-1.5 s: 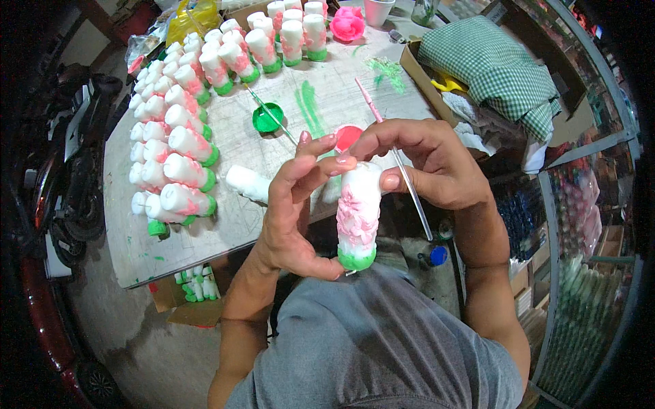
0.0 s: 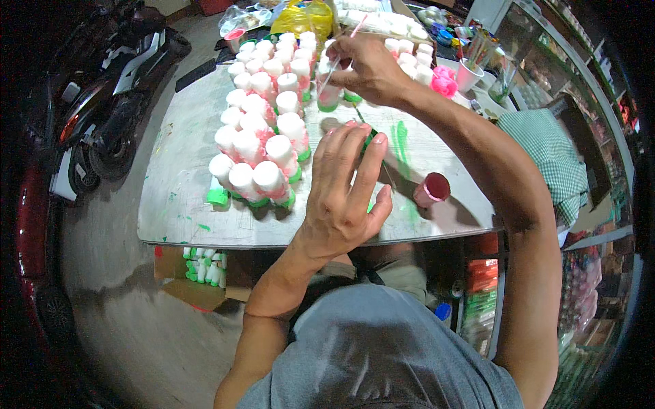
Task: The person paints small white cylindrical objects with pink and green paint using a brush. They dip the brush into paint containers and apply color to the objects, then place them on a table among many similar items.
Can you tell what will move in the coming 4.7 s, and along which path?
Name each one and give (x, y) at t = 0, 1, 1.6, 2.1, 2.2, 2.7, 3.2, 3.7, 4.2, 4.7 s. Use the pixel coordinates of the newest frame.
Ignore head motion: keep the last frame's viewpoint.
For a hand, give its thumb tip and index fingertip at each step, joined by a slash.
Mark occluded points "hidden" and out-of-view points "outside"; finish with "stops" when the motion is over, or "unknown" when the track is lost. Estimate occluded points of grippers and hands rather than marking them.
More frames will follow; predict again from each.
pink-tipped paintbrush: (343, 53) (298, 36) (188, 153) (196, 141) (206, 117) (418, 125) (344, 148) (346, 153) (213, 90) (217, 85)
white candle with green end: (218, 190) (218, 190) (218, 177) (180, 180) (176, 175) (380, 170) (366, 188) (362, 175) stops
white candle with green end: hidden hidden hidden hidden hidden hidden hidden (228, 124) (241, 115) (173, 119)
left hand: (380, 187)/(382, 135) (314, 156)/(287, 88) (233, 199)/(205, 169) (185, 204)/(160, 184) (181, 209)/(154, 176) (369, 203)/(360, 155) (217, 175)/(189, 147) (236, 142)/(229, 108) (238, 136)/(238, 109) (150, 131)/(176, 99)
right hand: (328, 76)/(333, 54) (289, 110)/(280, 63) (207, 211)/(190, 150) (214, 211)/(173, 125) (236, 219)/(169, 109) (381, 209)/(383, 103) (391, 199)/(344, 160) (355, 185)/(306, 122) (227, 132)/(202, 90) (225, 132)/(174, 95)

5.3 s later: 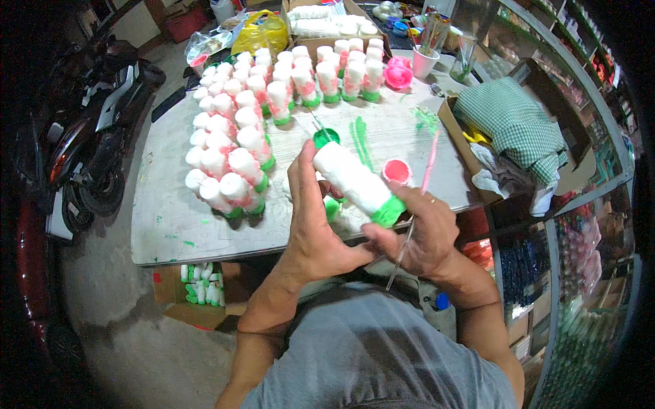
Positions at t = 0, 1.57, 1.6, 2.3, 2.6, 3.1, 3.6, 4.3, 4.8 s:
pink-tipped paintbrush: (418, 210) (432, 156) (433, 155) (465, 178) (448, 195) (443, 204) (450, 210) (442, 207) (447, 216)
white candle with green end: (357, 183) (365, 217) (365, 216) (365, 206) (366, 208) (368, 214) (371, 218) stops
left hand: (374, 228)/(309, 141) (372, 252)/(349, 175) (372, 251)/(350, 174) (371, 240)/(353, 165) (376, 243)/(356, 164) (375, 246)/(357, 171) (375, 250)/(366, 177) stops
right hand: (357, 231)/(391, 184) (415, 162)/(420, 162) (419, 157)/(423, 159) (465, 174)/(457, 173) (460, 189)/(448, 188) (439, 200)/(436, 196) (432, 210)/(435, 203) (436, 204)/(435, 201) (439, 216)/(438, 210)

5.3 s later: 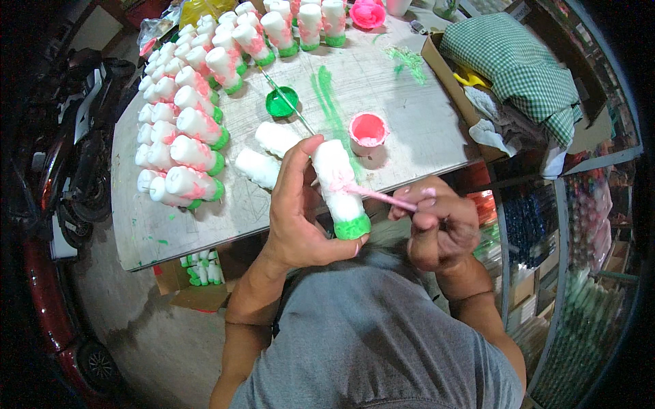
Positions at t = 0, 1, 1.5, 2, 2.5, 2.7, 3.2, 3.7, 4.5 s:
pink-tipped paintbrush: (418, 209) (433, 186) (437, 190) (444, 184) (443, 172) (438, 177) (444, 172) (431, 249) (433, 252)
white candle with green end: (340, 189) (341, 190) (340, 189) (343, 194) (346, 196) (347, 197) stops
left hand: (359, 233)/(320, 138) (362, 245)/(318, 134) (364, 235)/(316, 134) (359, 231)/(319, 145) (363, 232)/(326, 148) (363, 233)/(326, 151) (359, 235)/(328, 149) (361, 233)/(326, 142) (364, 231)/(327, 142)
right hand: (410, 214)/(419, 205) (436, 193)/(434, 175) (441, 200)/(436, 180) (431, 182)/(433, 172) (431, 167)/(430, 164) (431, 167)/(427, 166) (440, 166)/(438, 166) (389, 254)/(415, 241) (394, 257)/(415, 245)

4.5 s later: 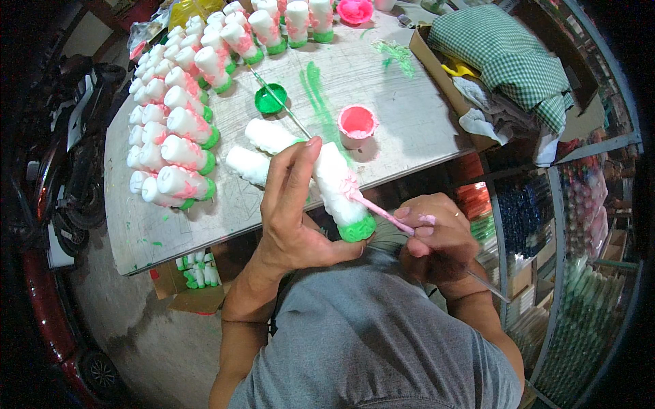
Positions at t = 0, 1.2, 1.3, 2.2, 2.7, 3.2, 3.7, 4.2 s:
pink-tipped paintbrush: (428, 242) (425, 251) (433, 231) (452, 161) (449, 162) (438, 243) (405, 252) (441, 187)
white candle with green end: (342, 191) (334, 186) (338, 188) (350, 206) (352, 206) (344, 190) stops
left hand: (357, 224)/(316, 135) (349, 209)/(306, 149) (355, 210)/(306, 149) (358, 232)/(338, 158) (359, 235)/(342, 164) (359, 214)/(309, 160) (351, 210)/(312, 153) (354, 215)/(318, 155)
right hand: (388, 248)/(408, 235) (375, 248)/(392, 229) (391, 225)/(405, 214) (428, 148)/(433, 155) (427, 146)/(432, 157) (388, 239)/(415, 225) (374, 244)/(382, 232) (433, 189)/(435, 174)

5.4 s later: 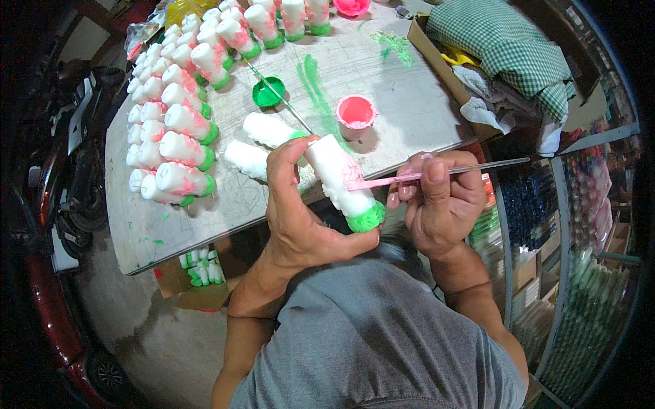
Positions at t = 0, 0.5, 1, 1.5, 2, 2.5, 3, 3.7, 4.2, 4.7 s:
pink-tipped paintbrush: (436, 173) (442, 179) (445, 177) (445, 169) (445, 174) (452, 181) (452, 208) (445, 212) (453, 199) (457, 196)
left hand: (365, 217)/(305, 141) (361, 208)/(302, 137) (364, 211)/(305, 137) (357, 215)/(318, 138) (359, 215)/(317, 139) (361, 222)/(309, 137) (351, 214)/(302, 132) (355, 212)/(303, 135) (357, 217)/(301, 135) (351, 219)/(294, 132)
right hand: (433, 168)/(430, 162) (418, 172)/(426, 165) (430, 175)/(434, 162) (433, 169)/(434, 157) (431, 169)/(434, 159) (447, 179)/(447, 170) (419, 205)/(426, 195) (408, 209)/(421, 193) (426, 196)/(437, 182) (436, 190)/(444, 181)

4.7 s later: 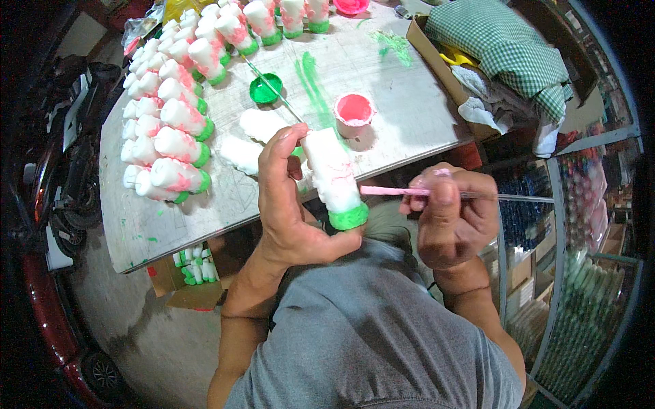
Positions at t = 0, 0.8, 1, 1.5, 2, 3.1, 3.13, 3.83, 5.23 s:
pink-tipped paintbrush: (455, 194) (436, 187) (443, 190) (444, 194) (447, 197) (442, 193) (442, 193) (440, 189) (375, 137)
white candle with green end: (335, 179) (335, 182) (335, 181) (340, 181) (340, 182) (336, 177) (337, 177) (342, 181) (344, 192)
left hand: (348, 217)/(291, 129) (349, 221)/(313, 131) (348, 218)/(314, 133) (351, 220)/(319, 133) (351, 221)/(316, 131) (352, 225)/(309, 128) (352, 225)/(308, 128) (354, 231)/(313, 128) (358, 236)/(295, 128)
right hand: (434, 188)/(443, 179) (432, 186)/(430, 174) (431, 188)/(433, 176) (428, 190)/(434, 178) (443, 195)/(441, 185) (438, 193)/(436, 183) (440, 192)/(437, 182) (441, 188)/(436, 177) (363, 241)/(356, 133)

